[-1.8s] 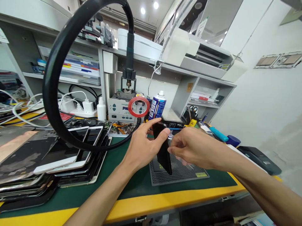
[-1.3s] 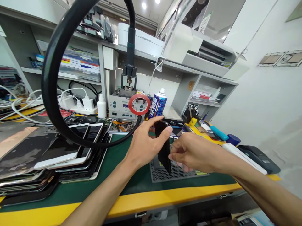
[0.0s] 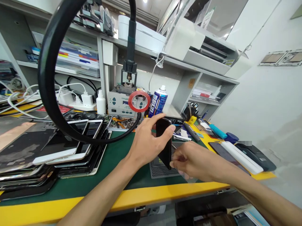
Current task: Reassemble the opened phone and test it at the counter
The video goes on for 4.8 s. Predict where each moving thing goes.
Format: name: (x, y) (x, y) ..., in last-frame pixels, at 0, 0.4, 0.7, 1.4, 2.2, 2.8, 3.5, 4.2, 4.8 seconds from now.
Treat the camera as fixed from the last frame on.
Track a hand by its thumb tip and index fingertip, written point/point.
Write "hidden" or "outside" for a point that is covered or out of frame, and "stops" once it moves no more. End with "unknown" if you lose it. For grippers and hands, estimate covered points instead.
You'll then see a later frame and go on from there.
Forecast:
clear plastic pry card: (184, 174) (186, 173) (188, 172) (185, 177) (187, 184) (186, 178) (187, 185) (186, 182) (185, 178)
left hand: (173, 127)/(167, 115) (170, 125)/(164, 114) (172, 129)/(166, 114) (172, 129)/(166, 114) (174, 131)/(167, 114) (174, 137)/(170, 115) (175, 138)/(169, 114) (172, 142)/(168, 113) (171, 148)/(163, 111)
right hand: (175, 163)/(186, 174) (173, 160)/(177, 171) (179, 161)/(190, 169) (178, 164)/(190, 171) (177, 166)/(190, 176) (175, 159)/(183, 171) (175, 166)/(189, 177) (172, 166)/(184, 178) (174, 165)/(181, 174)

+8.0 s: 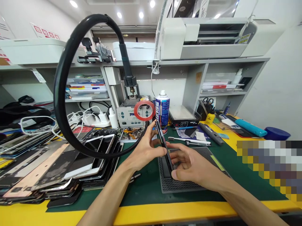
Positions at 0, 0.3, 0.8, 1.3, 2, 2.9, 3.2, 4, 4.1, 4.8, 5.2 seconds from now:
black opened smartphone: (164, 148) (166, 145) (172, 142) (164, 162) (158, 144) (167, 145) (168, 147) (169, 147) (169, 148) (173, 150) (174, 148)
clear plastic pry card: hidden hidden hidden (206, 178) (187, 164) (195, 155) (190, 148) (187, 154) (186, 155) (189, 160) (194, 161)
left hand: (167, 150)/(162, 124) (169, 145)/(156, 120) (159, 131)/(160, 126) (141, 156)/(161, 135) (161, 141)/(156, 125) (175, 154)/(165, 131) (177, 154)/(163, 130) (168, 153)/(164, 128) (167, 153)/(164, 128) (168, 154)/(167, 130) (171, 155)/(169, 128)
right hand: (171, 174)/(166, 145) (173, 169)/(166, 146) (186, 148)/(165, 148) (183, 161)/(151, 172) (194, 169)/(190, 152) (194, 148)/(203, 149) (187, 147)/(183, 142) (194, 158)/(218, 184) (191, 158)/(215, 182) (196, 165)/(226, 189) (206, 168)/(232, 192)

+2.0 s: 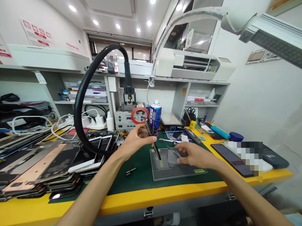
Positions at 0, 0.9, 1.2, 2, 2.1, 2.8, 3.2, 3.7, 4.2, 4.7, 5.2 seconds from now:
black opened smartphone: (153, 141) (159, 142) (160, 144) (161, 143) (161, 143) (163, 144) stops
clear plastic pry card: (173, 157) (178, 147) (175, 141) (172, 143) (171, 144) (174, 148) (176, 148) (184, 139) (184, 139) (182, 141) (181, 137)
left hand: (155, 137)/(151, 127) (165, 148)/(157, 132) (166, 148)/(156, 131) (160, 148)/(157, 128) (159, 147)/(158, 128) (159, 148)/(160, 129) (161, 149)/(161, 128) (171, 150)/(160, 124) (171, 150)/(166, 125) (170, 151)/(164, 125) (170, 149)/(162, 125)
right hand: (178, 160)/(176, 149) (177, 142)/(183, 143) (172, 141)/(171, 139) (176, 145)/(188, 158) (175, 146)/(187, 158) (178, 151)/(192, 160) (183, 152)/(195, 161) (180, 139)/(190, 143) (180, 138)/(189, 143) (183, 140)/(189, 146) (179, 139)/(185, 146)

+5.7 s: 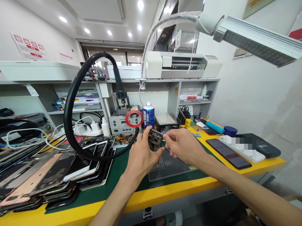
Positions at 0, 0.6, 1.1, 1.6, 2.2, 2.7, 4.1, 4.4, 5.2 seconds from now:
clear plastic pry card: (165, 135) (165, 143) hidden hidden hidden hidden hidden hidden hidden
left hand: (161, 147)/(152, 126) (159, 148)/(153, 125) (159, 138)/(153, 127) (163, 137)/(154, 126) (163, 137)/(154, 126) (163, 138)/(154, 127) (164, 137)/(154, 126) stops
right hand: (165, 136)/(167, 147) (165, 142)/(165, 151) (165, 145)/(166, 156) (165, 149)/(165, 159) (164, 151)/(162, 158) (164, 152)/(161, 158) (164, 157)/(160, 161) (164, 156)/(161, 163) (165, 146)/(160, 150)

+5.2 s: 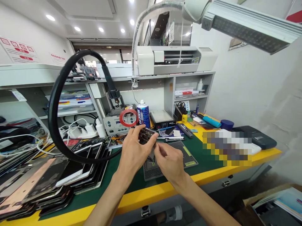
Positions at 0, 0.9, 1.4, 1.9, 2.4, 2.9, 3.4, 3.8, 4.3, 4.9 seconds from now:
clear plastic pry card: hidden hidden hidden hidden hidden (158, 135) (158, 135) (158, 135) (158, 136) (159, 142)
left hand: (155, 134)/(147, 125) (156, 134)/(147, 126) (157, 134)/(146, 125) (159, 132)/(147, 125) (153, 127)/(148, 123) (148, 124)/(150, 125) (150, 124)/(154, 124) (150, 123)/(154, 124) (150, 123)/(154, 124) (144, 124)/(149, 123)
right hand: (159, 145)/(154, 149) (157, 149)/(159, 160) (159, 148)/(159, 157) (160, 146)/(162, 156) (161, 139)/(159, 146) (158, 137)/(156, 143) (158, 138)/(160, 146) (158, 138)/(159, 147) (158, 139)/(159, 146) (158, 142)/(157, 148)

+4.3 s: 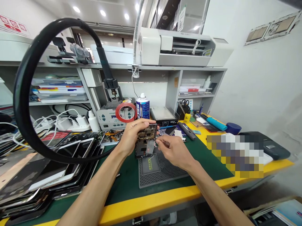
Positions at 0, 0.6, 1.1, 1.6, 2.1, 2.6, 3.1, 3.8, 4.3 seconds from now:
black opened smartphone: (146, 141) (143, 141) (143, 143) (137, 144) (135, 145) (140, 140) (144, 146) (144, 149) (142, 150)
clear plastic pry card: (159, 137) (159, 144) (160, 150) (155, 151) (152, 148) (147, 143) (151, 154) (157, 164) (157, 164)
left hand: (150, 122)/(155, 123) (143, 122)/(150, 122) (135, 124)/(137, 126) (123, 123)/(127, 123) (119, 122)/(123, 124) (132, 123)/(134, 120) (146, 136)/(141, 120) (147, 142)/(144, 120) (148, 144)/(144, 121)
right hand: (158, 140)/(159, 149) (158, 144)/(157, 151) (158, 150)/(155, 156) (154, 160)/(150, 155) (148, 163)/(144, 162) (149, 161)/(145, 159) (154, 169)/(149, 159) (153, 168)/(146, 161) (153, 171)/(146, 159)

